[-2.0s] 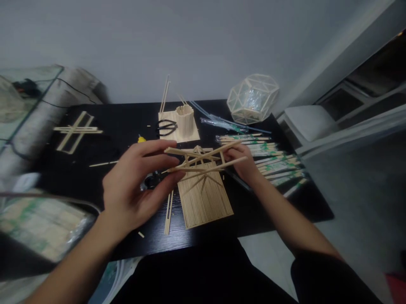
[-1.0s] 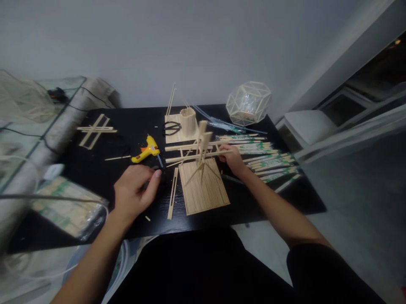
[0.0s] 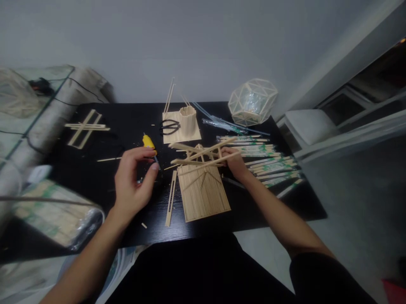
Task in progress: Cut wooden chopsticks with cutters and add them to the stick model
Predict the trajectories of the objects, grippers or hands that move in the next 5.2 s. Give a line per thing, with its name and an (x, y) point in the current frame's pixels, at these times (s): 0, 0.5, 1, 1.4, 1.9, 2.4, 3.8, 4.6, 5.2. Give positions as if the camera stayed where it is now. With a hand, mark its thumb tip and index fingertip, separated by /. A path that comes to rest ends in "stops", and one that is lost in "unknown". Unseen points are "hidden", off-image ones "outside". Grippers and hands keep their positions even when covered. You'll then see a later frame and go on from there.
left hand: (156, 166)/(154, 155) (160, 165)/(161, 161) (163, 174)/(161, 160) (160, 172)/(157, 170) (160, 175)/(159, 188) (155, 171)/(156, 186) (161, 168)/(159, 185) (162, 168)/(160, 184) (155, 196)/(153, 199)

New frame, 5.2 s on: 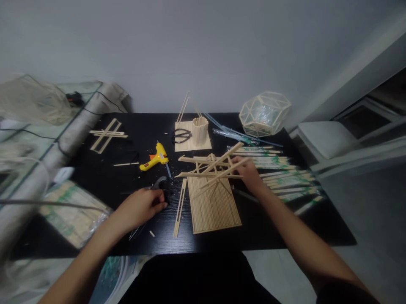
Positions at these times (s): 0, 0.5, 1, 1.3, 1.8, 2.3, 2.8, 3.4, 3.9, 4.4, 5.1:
wooden stick windmill model: (213, 187) (212, 187) (209, 183) (206, 173) (201, 160) (198, 154) (198, 150) stops
single wooden chopstick: hidden hidden hidden hidden hidden hidden hidden (189, 145) (189, 143) (161, 139) (202, 189)
left hand: (165, 203)/(162, 206) (174, 207)/(173, 212) (194, 229)/(198, 208) (191, 214)/(195, 199) (188, 198)/(192, 187) (186, 190)/(191, 180) (185, 183)/(189, 176) (169, 155)/(170, 154) (171, 148)/(171, 149) (139, 144)/(138, 149) (177, 210)/(178, 214)
right hand: (232, 165)/(231, 167) (241, 206)/(241, 187) (223, 221)/(227, 187) (218, 210)/(223, 180) (213, 194)/(214, 176) (211, 186)/(211, 172) (208, 181)/(209, 168) (221, 162)/(226, 166) (222, 165)/(226, 169) (222, 161)/(228, 168) (208, 185)/(203, 180)

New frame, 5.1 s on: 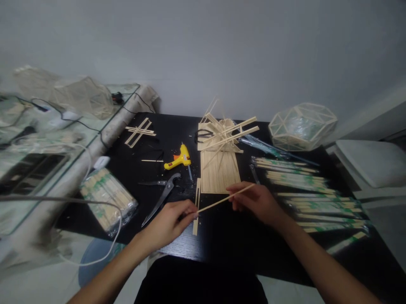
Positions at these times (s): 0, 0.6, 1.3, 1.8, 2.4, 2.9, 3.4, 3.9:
black-handled cutters: (164, 195) (164, 195) (164, 195) (156, 191) (165, 186) (212, 182) (209, 178) (212, 179)
single wooden chopstick: (225, 198) (254, 198) (252, 202) (253, 204) (252, 205) stops
left hand: (197, 214)/(196, 218) (162, 169)/(161, 169) (169, 201)/(157, 178) (154, 205)/(150, 177) (152, 198)/(157, 181) (202, 188)/(203, 183) (203, 185)/(202, 184) (206, 184)/(202, 187)
right hand: (233, 195)/(227, 189) (240, 180)/(232, 182) (235, 180)/(229, 183) (235, 178)/(230, 184) stops

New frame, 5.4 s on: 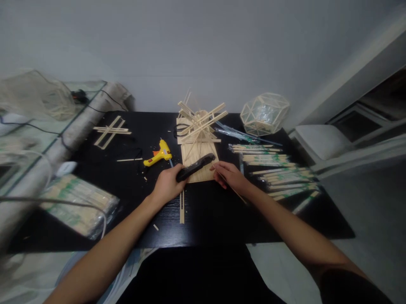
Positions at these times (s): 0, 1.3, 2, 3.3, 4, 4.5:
single wooden chopstick: (230, 184) (216, 171) (216, 172) (213, 171) (214, 176) (215, 177)
left hand: (185, 177)/(186, 175) (186, 180)/(190, 170) (189, 181)/(190, 175) (191, 179)/(185, 183) (192, 178)/(184, 184) (193, 176)/(185, 186)
right hand: (213, 165)/(211, 170) (214, 166)/(211, 171) (216, 169)/(213, 177) (213, 168)/(213, 178) (210, 167)/(208, 176) (209, 167)/(206, 175)

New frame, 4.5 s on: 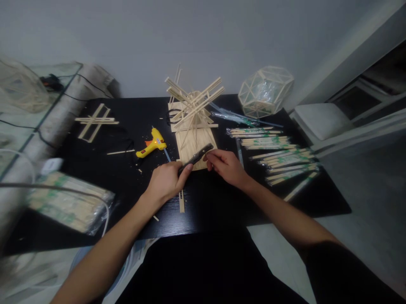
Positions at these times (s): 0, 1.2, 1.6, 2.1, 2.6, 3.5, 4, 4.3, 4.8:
black-handled cutters: (193, 160) (191, 156) (192, 158) (192, 158) (193, 158) (191, 156) (178, 148) (163, 142) (178, 151)
single wooden chopstick: (214, 165) (223, 173) (222, 172) (224, 173) (225, 173) (216, 160) (200, 169) (199, 148) (199, 170)
left hand: (191, 165)/(182, 176) (188, 163)/(178, 165) (192, 166)/(181, 160) (191, 166)/(181, 166) (191, 166)/(180, 165) (190, 165)/(182, 165) (184, 158)/(183, 166) (177, 152)/(172, 164) (185, 163)/(181, 167)
right hand: (206, 154)/(204, 162) (207, 150)/(203, 158) (207, 151)/(210, 163) (207, 152)/(210, 164) (207, 152)/(211, 165) (206, 153)/(207, 161) (220, 141)/(220, 146) (223, 138)/(224, 142) (198, 174)/(198, 173)

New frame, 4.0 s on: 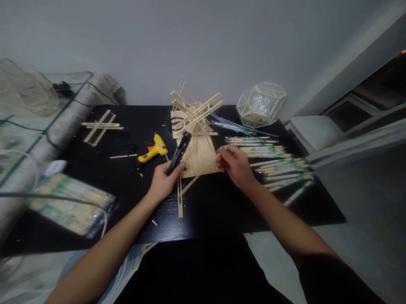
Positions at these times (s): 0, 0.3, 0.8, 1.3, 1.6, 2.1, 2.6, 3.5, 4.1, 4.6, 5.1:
black-handled cutters: (179, 154) (165, 148) (179, 157) (186, 160) (190, 165) (194, 166) (192, 166) (190, 164) (186, 160) (193, 151) (198, 145)
single wooden chopstick: (199, 175) (199, 155) (198, 176) (206, 158) (207, 163) (208, 165) (207, 163) (204, 161) (208, 162) (210, 152) (213, 147)
left hand: (184, 164)/(183, 171) (178, 158)/(173, 169) (185, 168)/(181, 173) (184, 168)/(182, 161) (187, 173)/(186, 165) (190, 175)/(188, 169) (190, 174)/(186, 171) (188, 172)/(185, 166) (186, 169)/(182, 168) (181, 163)/(181, 152) (184, 156)/(184, 147)
right hand: (219, 149)/(219, 154) (222, 146)/(223, 149) (197, 179)/(198, 178) (206, 163)/(203, 159) (205, 163)/(206, 165) (205, 163)/(208, 168) (205, 163)/(208, 165) (205, 162)/(204, 163) (211, 155)/(206, 161) (208, 161)/(207, 156) (211, 154)/(210, 152)

